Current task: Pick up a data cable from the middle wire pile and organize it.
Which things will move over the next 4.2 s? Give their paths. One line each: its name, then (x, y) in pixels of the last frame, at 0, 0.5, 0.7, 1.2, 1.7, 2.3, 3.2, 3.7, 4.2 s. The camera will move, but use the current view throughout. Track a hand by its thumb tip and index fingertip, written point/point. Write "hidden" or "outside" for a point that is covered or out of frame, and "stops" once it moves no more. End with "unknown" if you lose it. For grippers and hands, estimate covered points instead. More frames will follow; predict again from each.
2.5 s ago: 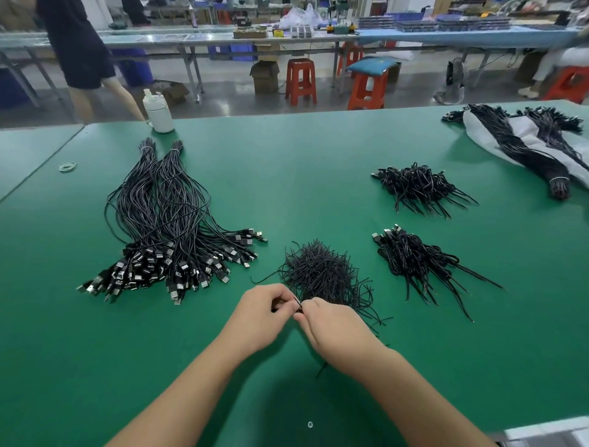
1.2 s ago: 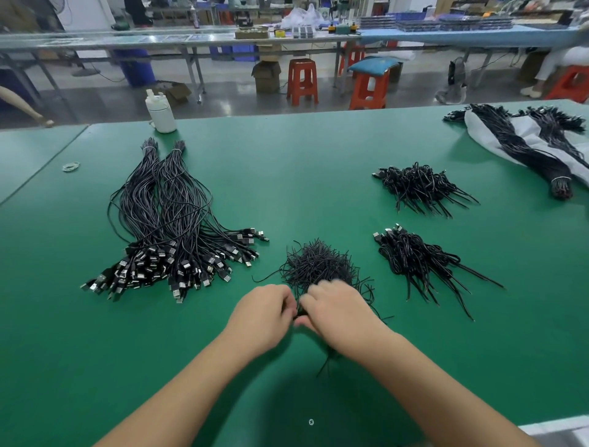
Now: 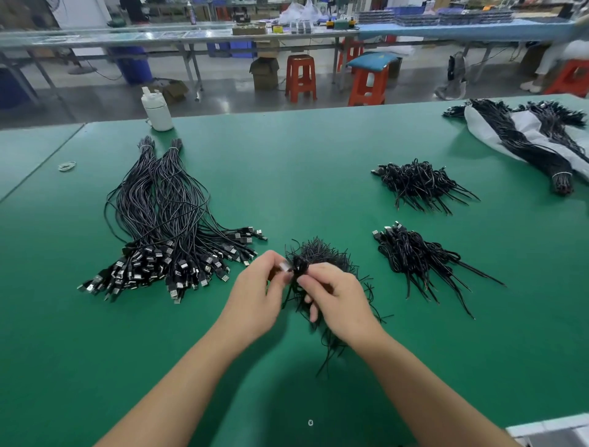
black USB data cable: (296, 270) (296, 280) (295, 277) (300, 281) (301, 286) (300, 282) (393, 240) (410, 242) hidden
left hand: (285, 271)/(288, 276) (280, 271)/(283, 276) (281, 271)/(285, 277) (289, 277)/(294, 281) (294, 285)/(294, 285) (292, 290)/(291, 290) (253, 287)/(246, 272) (254, 286)/(252, 279) (257, 295)/(265, 284)
right hand: (301, 278)/(298, 289) (302, 279)/(292, 267) (300, 282)/(292, 269) (305, 271)/(301, 264) (303, 273)/(308, 270) (302, 287)/(299, 294) (390, 236)/(394, 251) (407, 229)/(432, 234) (369, 271)/(367, 283)

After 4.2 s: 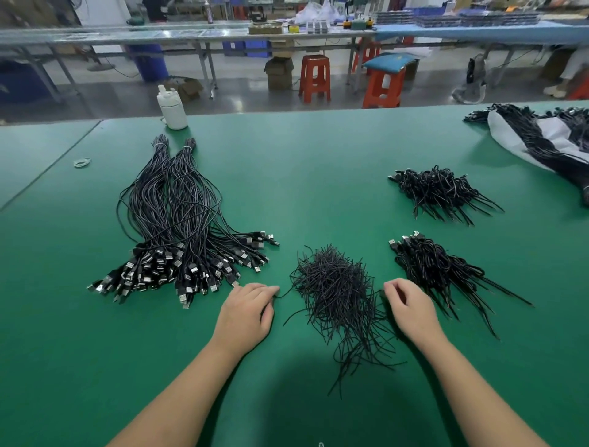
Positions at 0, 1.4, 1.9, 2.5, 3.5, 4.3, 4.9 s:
black USB data cable: hidden (253, 246) (292, 291) (304, 288) (295, 315) (283, 297) (293, 331)
left hand: (267, 304)/(276, 292) (248, 259)/(256, 251) (300, 301)/(298, 303) (305, 273)/(305, 267) (287, 268)/(297, 300) (276, 260)/(303, 263) (297, 343)/(293, 380)
right hand: (386, 284)/(384, 297) (382, 287)/(385, 304) (385, 285)/(382, 302) (307, 299)/(292, 316) (314, 298)/(313, 324) (291, 310)/(292, 340) (294, 331)/(300, 350)

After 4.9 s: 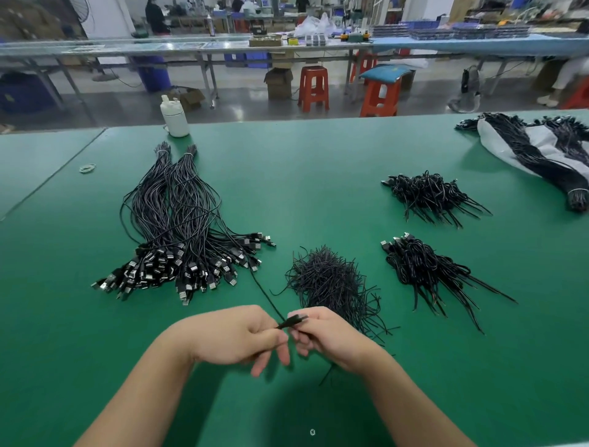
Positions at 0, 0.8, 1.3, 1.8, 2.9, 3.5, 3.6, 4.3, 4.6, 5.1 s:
black USB data cable: (285, 322) (277, 318) (279, 295) (269, 297) (284, 292) (283, 287) (287, 282) (331, 272) (329, 276) (321, 281)
left hand: (289, 332)/(285, 366) (275, 276)/(295, 298) (269, 283)/(283, 295) (271, 263)/(287, 274) (295, 288)/(288, 284) (293, 286)/(290, 295) (301, 285)/(298, 291) (290, 266)/(283, 270) (285, 272)/(283, 276) (285, 266)/(284, 270)
right hand: (287, 322)/(292, 339) (299, 298)/(306, 319) (285, 298)/(287, 317) (284, 316)/(270, 301) (286, 307)/(296, 314) (285, 305)/(278, 296) (291, 296)/(286, 300) (333, 278)/(328, 297) (331, 284)/(325, 302) (325, 287)/(321, 307)

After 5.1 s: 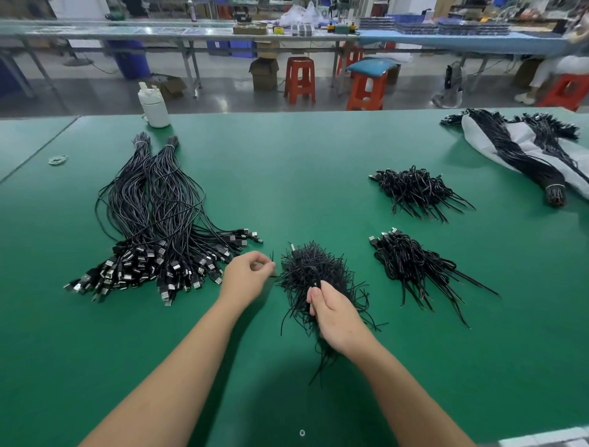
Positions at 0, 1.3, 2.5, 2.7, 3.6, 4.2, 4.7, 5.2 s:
black USB data cable: (310, 279) (297, 282) (292, 305) (291, 308) (289, 305) (286, 310) (291, 279) (285, 295)
black twist tie: (272, 263) (294, 295) (294, 302) (294, 305) (286, 295) (280, 288) (279, 284) (278, 280)
left hand: (272, 263)/(272, 268) (291, 296)/(296, 300) (292, 294)/(295, 301) (293, 294)/(287, 302) (282, 293)/(278, 301) (281, 296)/(279, 300) (271, 290)/(276, 291) (275, 285)/(273, 293)
right hand: (314, 285)/(310, 305) (299, 290)/(288, 288) (288, 307)/(298, 311) (289, 310)/(297, 313) (295, 306)/(292, 289) (295, 302)/(286, 281) (289, 283)/(290, 305) (293, 293)/(283, 284)

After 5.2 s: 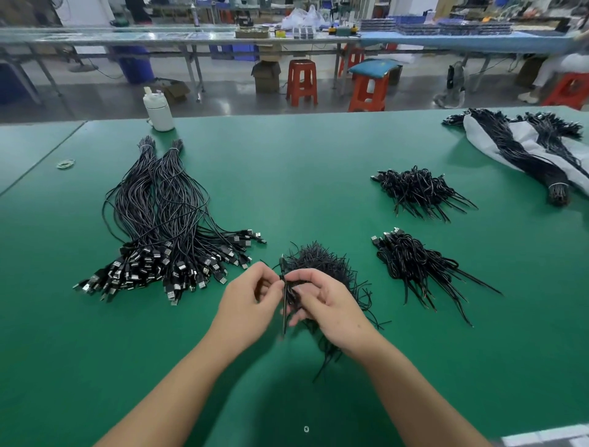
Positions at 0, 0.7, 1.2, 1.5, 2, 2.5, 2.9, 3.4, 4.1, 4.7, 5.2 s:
black USB data cable: (289, 293) (299, 298) (294, 284) (297, 285) (356, 257) (376, 252) (375, 249) (377, 254) hidden hidden hidden
black USB data cable: hidden hidden hidden hidden hidden hidden hidden hidden (234, 252) (236, 267) (303, 237)
left hand: (279, 284)/(277, 291) (287, 290)/(283, 296) (282, 279)/(279, 287) (282, 287)/(285, 292) (253, 282)/(252, 272) (235, 292)/(236, 284) (236, 290)/(237, 283) (239, 294)/(243, 274) (244, 273)/(240, 262) (243, 297)/(245, 302) (295, 268)/(311, 250)
right hand: (296, 292)/(286, 283) (293, 280)/(289, 275) (295, 285)/(288, 285) (299, 281)/(289, 301) (353, 253)/(351, 263) (377, 255)/(386, 254) (373, 251)/(382, 247) (362, 269)/(356, 269) (361, 269)/(355, 268) (358, 271)/(353, 269) (333, 266)/(321, 258)

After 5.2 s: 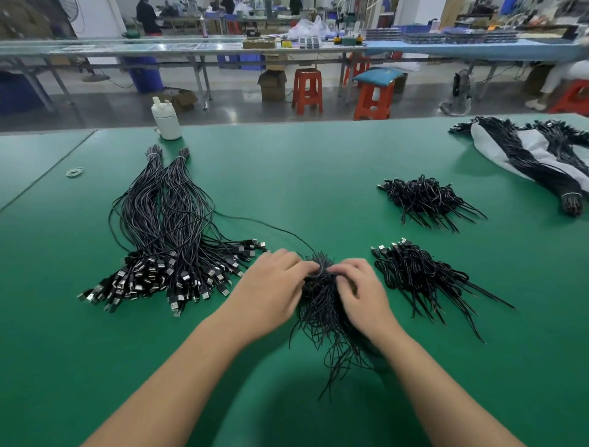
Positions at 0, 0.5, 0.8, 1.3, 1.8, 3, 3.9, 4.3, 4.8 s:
black USB data cable: (308, 249) (318, 261) (301, 265) (276, 276) (266, 302) (231, 292) (244, 281) (244, 281) (265, 299)
left hand: (300, 281)/(317, 263) (298, 240)/(307, 221) (298, 251)/(322, 250) (263, 231)/(290, 239) (268, 311)/(281, 333) (216, 269)/(243, 263) (244, 286)/(261, 296) (236, 257)/(263, 257) (272, 273)/(286, 291)
right hand: (339, 279)/(327, 270) (311, 273)/(300, 289) (304, 276)/(295, 300) (283, 288)/(283, 319) (276, 295)/(280, 325) (260, 299)/(269, 322) (259, 281)/(248, 290) (263, 298)/(257, 311) (258, 318)/(258, 296)

